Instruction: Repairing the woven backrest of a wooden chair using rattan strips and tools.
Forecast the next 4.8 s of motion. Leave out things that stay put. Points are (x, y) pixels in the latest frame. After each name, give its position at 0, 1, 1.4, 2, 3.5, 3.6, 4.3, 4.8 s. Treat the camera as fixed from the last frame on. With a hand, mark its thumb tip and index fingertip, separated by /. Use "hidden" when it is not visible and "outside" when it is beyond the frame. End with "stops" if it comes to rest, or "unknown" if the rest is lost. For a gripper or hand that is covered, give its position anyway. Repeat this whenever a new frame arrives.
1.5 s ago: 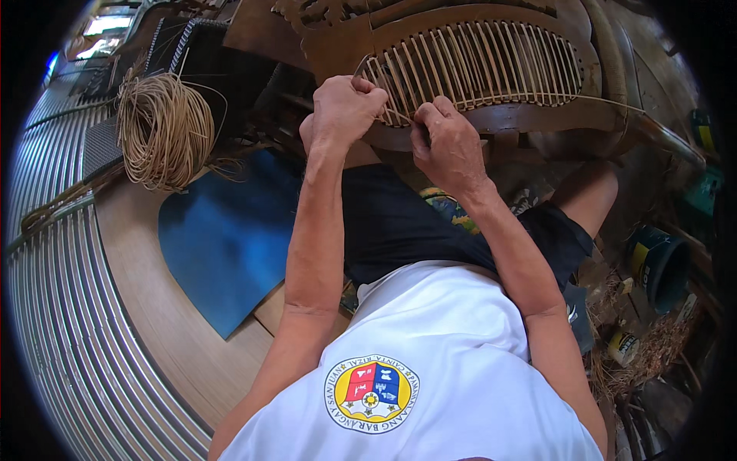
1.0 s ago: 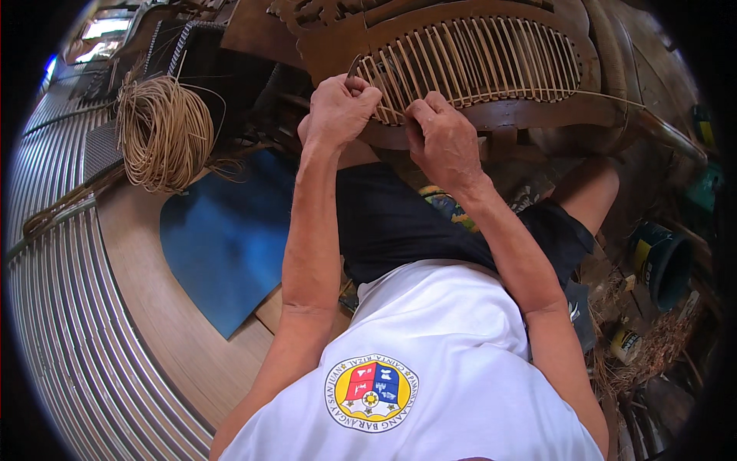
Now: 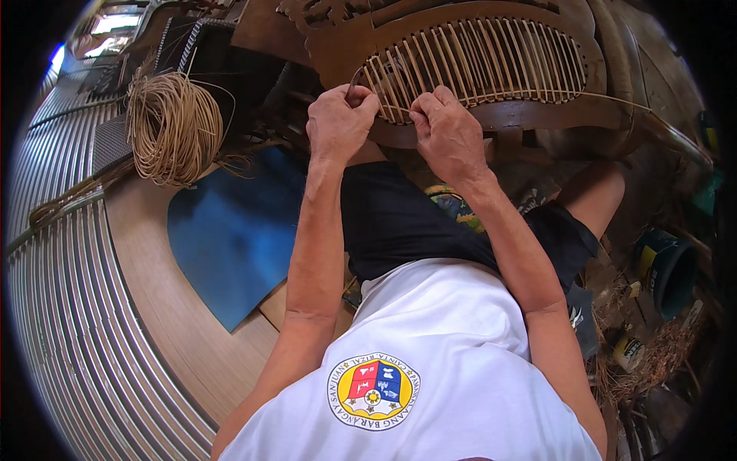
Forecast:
small metal weaving blade: (354, 81) (349, 78) (364, 113) (393, 104) (343, 127) (346, 123) (344, 119) (336, 132)
long rattan strip: (507, 93) (506, 93) (505, 92) (518, 96) (485, 98) stops
left hand: (374, 99)/(367, 99) (370, 94)/(363, 99) (375, 109)/(369, 101) (391, 112)/(388, 105) (366, 129)/(357, 137) (367, 123)/(359, 130) (370, 126)/(358, 135) (368, 126)/(364, 141)
right hand: (416, 113)/(419, 112) (412, 114)/(410, 108) (404, 118)/(409, 109) (413, 123)/(417, 120) (605, 138)/(611, 130) (612, 137)/(619, 128) (607, 106)/(615, 93) (597, 96)/(605, 99)

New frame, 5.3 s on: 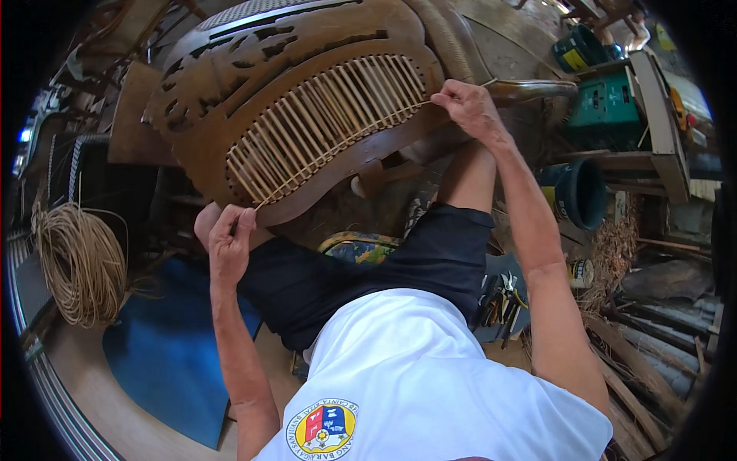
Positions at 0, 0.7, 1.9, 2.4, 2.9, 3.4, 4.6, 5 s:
small metal weaving blade: (234, 228) (231, 229) (337, 165) (230, 234) (224, 244) (210, 237) (375, 128) (379, 129)
long rattan strip: (343, 142) (330, 150) (338, 146) (332, 148) (337, 149) (330, 149) (336, 149) (339, 149)
left hand: (248, 208)/(249, 225) (245, 211)/(246, 226) (325, 168)/(324, 157) (244, 219)/(228, 219) (238, 220)/(239, 230) (235, 220)/(229, 226) (367, 132)/(369, 124) (371, 129)/(371, 122)
right hand: (434, 95)/(444, 97) (434, 99)/(442, 100) (359, 155)/(352, 134) (305, 203)/(291, 169) (304, 212)/(293, 184) (347, 171)/(341, 136) (429, 87)/(439, 91) (429, 90)/(442, 94)

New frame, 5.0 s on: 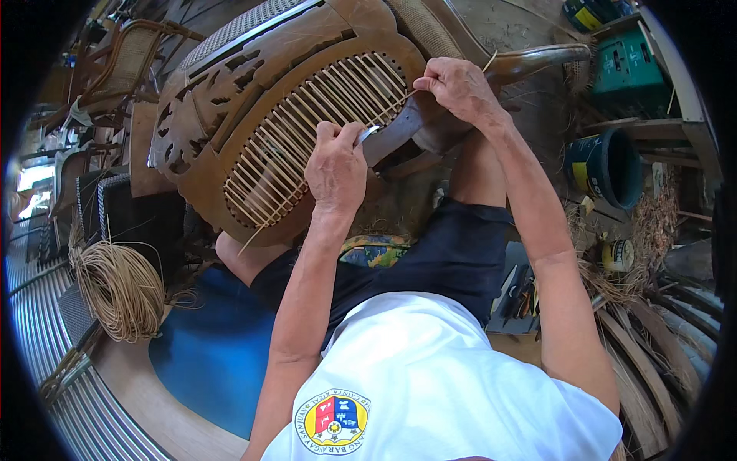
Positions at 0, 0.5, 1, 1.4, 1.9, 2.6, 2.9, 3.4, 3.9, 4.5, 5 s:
small metal weaving blade: (367, 134) (254, 222) (268, 86) (431, 33) (469, 51) (484, 43) (486, 45) (486, 48) (483, 45) (460, 206) (396, 166)
long rattan strip: (322, 167) (353, 145) (353, 145) (353, 145) (357, 131) (354, 137) (354, 137) (358, 135) (357, 134) (333, 159) (333, 159)
yellow-green cutting pliers: hidden hidden (542, 285) (534, 280) (556, 271) (442, 157) (442, 151) (422, 161) (422, 154) (544, 288) hidden
left hand: (359, 136)/(358, 128) (270, 208)/(263, 195) (312, 86)/(303, 79) (450, 56)/(433, 48) (449, 69)/(449, 60) (476, 76)/(475, 65) (477, 77)/(477, 65) (480, 81)/(477, 67) (477, 77)/(477, 64) (464, 213)/(463, 208) (415, 189)/(405, 193)
right hand: (415, 82)/(431, 82) (603, 198)/(606, 195) (516, 308)/(538, 303) (521, 292)/(545, 274) (542, 273)/(558, 263) (434, 171)/(432, 142) (431, 159)/(430, 133) (408, 158)/(404, 143) (412, 153)/(408, 145) (535, 296)/(558, 291) (446, 205)/(446, 185)

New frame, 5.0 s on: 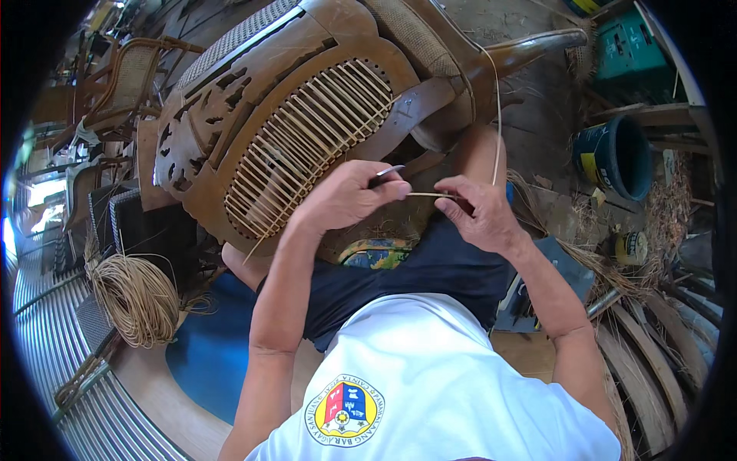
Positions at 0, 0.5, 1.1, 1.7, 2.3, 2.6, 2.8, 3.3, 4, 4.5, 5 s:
small metal weaving blade: (388, 172) (376, 102) (349, 104) (386, 98) (395, 96) (365, 81) (364, 77) (389, 254) (335, 264) (334, 267) (313, 223)
long rattan strip: (316, 173) (316, 173) (288, 214) (309, 181) (309, 180) (298, 186) (292, 192) (295, 176) stops
rattan strip offcut: (499, 133) (523, 101) (523, 101) (523, 101) (523, 101) (523, 101) (523, 101) (471, 125) (433, 145) (431, 135) (452, 96)
left hand: (408, 194)/(399, 198) (377, 111)/(370, 106) (361, 107)/(354, 101) (386, 104)/(380, 98) (389, 103)/(378, 99) (383, 102)/(375, 102) (380, 102)/(370, 101) (402, 260)/(399, 236) (351, 260)/(353, 258) (353, 260)/(353, 261) (340, 216)/(342, 217)
right hand: (443, 208)/(442, 187) (548, 191)/(538, 194) (400, 103)/(398, 93) (397, 100)/(397, 100) (434, 113)/(431, 114) (439, 112)/(435, 112) (489, 89)/(485, 91) (419, 255)/(418, 249) (363, 257)/(362, 250) (362, 255)/(359, 253) (399, 194)/(400, 187)

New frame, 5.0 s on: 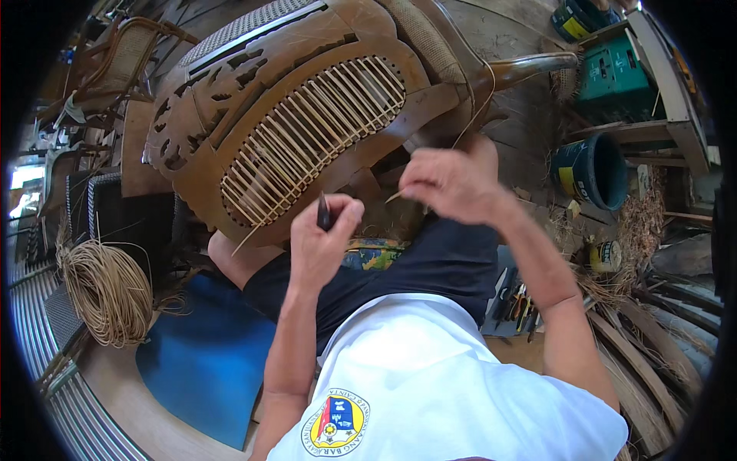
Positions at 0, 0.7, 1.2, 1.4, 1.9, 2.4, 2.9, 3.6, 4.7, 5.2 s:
carved wooden chair: (328, 81) (328, 81) (327, 87) (314, 92) (326, 79) (323, 71) stops
small metal weaving blade: (324, 211) (333, 98) (186, 204) (176, 202) (175, 167) (287, 115) (350, 103) (362, 97) (369, 97) (360, 101)
rattan strip offcut: (486, 98) (529, 93) (567, 60) (543, 65) (560, 85) (485, 70) (496, 66) stops
left hand: (354, 205)/(354, 208) (342, 98)/(349, 111) (194, 189)/(198, 195) (186, 181)/(198, 187) (184, 159)/(186, 173) (287, 120)/(291, 131) (340, 106)/(336, 114) (355, 99)/(346, 102) (367, 96)/(364, 94) (355, 99)/(355, 97)
right hand: (412, 188)/(413, 182) (439, 114)/(439, 112) (508, 48)/(512, 47) (492, 50)/(495, 51) (498, 58)/(499, 59) (399, 82)/(397, 78) (396, 88)/(397, 83) (395, 91)/(399, 87) (405, 83)/(406, 83) (398, 94)/(402, 93)

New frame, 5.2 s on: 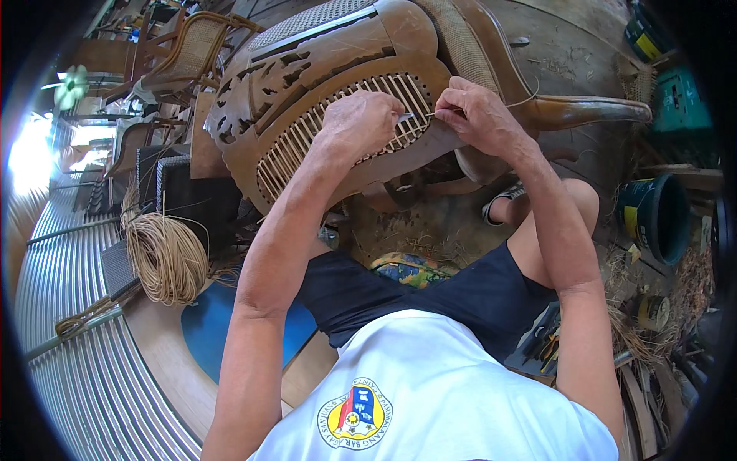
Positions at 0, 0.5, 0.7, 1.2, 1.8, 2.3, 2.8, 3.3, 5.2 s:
left hand: (396, 117)/(400, 112) (389, 113)/(398, 110) (397, 107)/(403, 111) (404, 104)/(400, 108) (392, 95)/(375, 99) (402, 115)/(392, 124) (403, 116)/(392, 120) (386, 114)/(379, 112) (394, 119)/(400, 114)
right hand: (441, 112)/(446, 111) (441, 113)/(442, 111) (441, 113)/(442, 111) (440, 112)/(441, 111) (437, 110)/(439, 107) (433, 113)/(437, 110) (427, 109)/(431, 105) (426, 109)/(428, 106) (433, 107)/(429, 102)

